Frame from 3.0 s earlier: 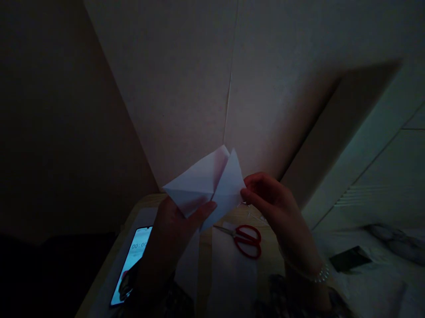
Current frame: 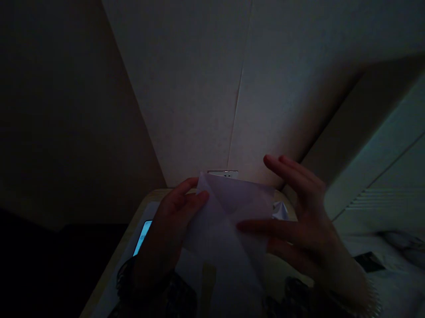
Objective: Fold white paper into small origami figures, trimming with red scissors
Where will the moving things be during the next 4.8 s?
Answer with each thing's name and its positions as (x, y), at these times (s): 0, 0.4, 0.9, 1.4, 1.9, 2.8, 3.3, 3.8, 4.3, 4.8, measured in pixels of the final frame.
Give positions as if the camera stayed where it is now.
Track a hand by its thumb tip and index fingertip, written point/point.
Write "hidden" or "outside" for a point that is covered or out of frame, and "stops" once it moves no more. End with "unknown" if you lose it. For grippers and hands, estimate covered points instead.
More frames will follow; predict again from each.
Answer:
creased white square of paper: (229, 223) (234, 206) (236, 212) (241, 215) (236, 212) (240, 218) (242, 217) (245, 212) (247, 213) (246, 217)
left hand: (215, 190)/(210, 184) (233, 207)/(237, 199) (237, 203)/(246, 207) (239, 201)/(240, 214) (223, 195)/(222, 220) (228, 198)/(227, 202) (223, 196)/(231, 200) (222, 194)/(231, 197) (230, 199)/(236, 203) (222, 196)/(235, 202)
right hand: (250, 235)/(243, 231) (247, 210)/(252, 209) (243, 202)/(253, 206) (242, 200)/(256, 212) (243, 199)/(257, 189) (253, 192)/(255, 195) (254, 191)/(263, 201) (245, 202)/(249, 200) (243, 201)/(252, 206) (240, 201)/(248, 208)

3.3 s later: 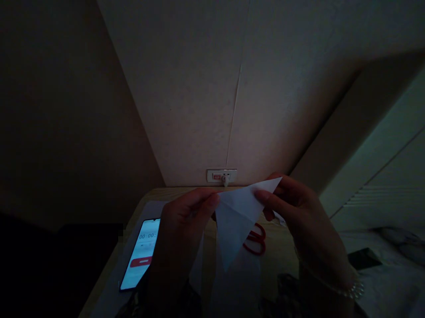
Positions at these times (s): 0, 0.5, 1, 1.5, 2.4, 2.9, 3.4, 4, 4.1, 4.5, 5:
creased white square of paper: (239, 216) (243, 210) (244, 211) (244, 215) (238, 213) (234, 210) (234, 205) (241, 202) stops
left hand: (221, 194)/(228, 198) (220, 193)/(229, 195) (227, 197)/(233, 201) (219, 194)/(232, 200) (215, 194)/(224, 206) (214, 194)/(224, 201) (212, 191)/(218, 197) (223, 206)/(227, 216) stops
right hand: (252, 189)/(260, 199) (242, 200)/(246, 198) (240, 199)/(249, 204) (237, 199)/(245, 206) (262, 182)/(267, 214) (261, 180)/(265, 199) (262, 181)/(263, 167) (249, 189)/(247, 190) (246, 192)/(246, 193) (246, 190)/(247, 193) (249, 189)/(250, 197)

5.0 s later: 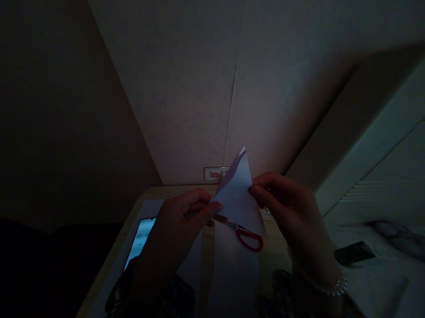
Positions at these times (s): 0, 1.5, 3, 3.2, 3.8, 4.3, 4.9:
creased white square of paper: (238, 197) (245, 217) (244, 215) (224, 207) (213, 212) (225, 202) (232, 196)
left hand: (221, 203)/(223, 211) (229, 219)/(229, 231) (228, 216)/(222, 223) (211, 200)/(206, 202) (204, 194)/(206, 195) (212, 199)/(216, 196) (201, 200)/(205, 194)
right hand: (247, 186)/(248, 194) (249, 181)/(247, 191) (263, 175)/(263, 189) (257, 178)/(259, 192) (234, 207)/(242, 216) (237, 197)/(247, 207) (244, 191)/(253, 201)

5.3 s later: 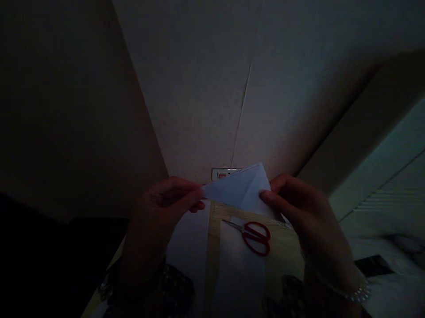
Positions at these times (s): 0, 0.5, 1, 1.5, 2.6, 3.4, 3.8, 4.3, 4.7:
creased white square of paper: (244, 191) (237, 187) (234, 192) (238, 195) (240, 198) (237, 200) (236, 201) (238, 205) (236, 211)
left hand: (205, 190)/(201, 190) (183, 172)/(182, 158) (215, 190)/(212, 201) (218, 200)/(222, 198) (216, 191)/(217, 210) (206, 182)/(207, 197) (202, 179)/(201, 186) (204, 170)/(205, 181) (221, 195)/(217, 184)
right hand: (258, 190)/(266, 203) (250, 194)/(261, 205) (247, 192)/(252, 197) (265, 193)/(262, 203) (255, 185)/(256, 193) (253, 189)/(258, 202) (258, 184)/(257, 207) (253, 187)/(258, 212) (263, 182)/(261, 197)

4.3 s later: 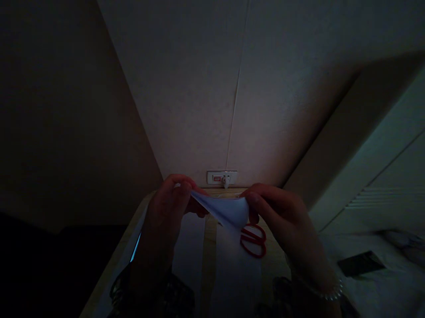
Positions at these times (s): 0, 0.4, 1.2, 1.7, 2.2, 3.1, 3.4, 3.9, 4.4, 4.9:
creased white square of paper: (228, 210) (226, 216) (231, 226) (234, 215) (241, 215) (231, 208) (230, 203) (220, 187) (206, 195) (213, 207)
left hand: (195, 177)/(196, 188) (213, 201)/(209, 190) (218, 203)/(215, 190) (215, 200)/(213, 180) (224, 207)/(227, 195) (220, 201)/(216, 200) (219, 197)/(219, 194) (210, 190)/(205, 178) (193, 179)/(183, 171) (189, 177)/(184, 165)
right hand: (243, 192)/(248, 216) (253, 186)/(251, 201) (255, 185)/(251, 186) (252, 190)/(253, 200) (262, 187)/(259, 198) (249, 189)/(249, 189) (256, 184)/(257, 169) (244, 191)/(249, 162) (248, 199)/(242, 182) (251, 201)/(239, 206)

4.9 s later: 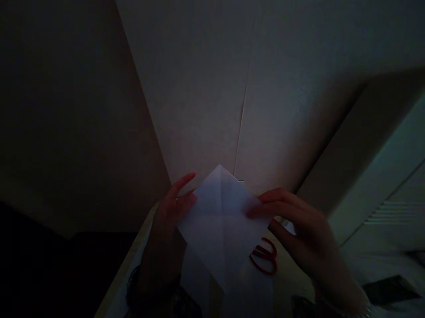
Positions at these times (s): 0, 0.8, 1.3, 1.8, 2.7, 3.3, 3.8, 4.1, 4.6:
creased white square of paper: (222, 219) (230, 217) (240, 234) (243, 234) (251, 244) (231, 236) (228, 229) (238, 207) (238, 215)
left hand: (201, 190)/(195, 177) (203, 192)/(202, 195) (229, 210)/(232, 208) (240, 210)/(248, 212) (245, 231)/(247, 208) (222, 211)/(216, 207) (211, 206)/(204, 200) (204, 216)/(207, 224) (219, 185)/(216, 184)
right hand: (260, 214)/(248, 219) (267, 220)/(253, 216) (253, 229)/(251, 228) (249, 212)/(253, 215) (248, 218)/(246, 225) (258, 210)/(262, 217) (261, 209)/(265, 220) (285, 216)/(281, 222) (277, 226)/(276, 231)

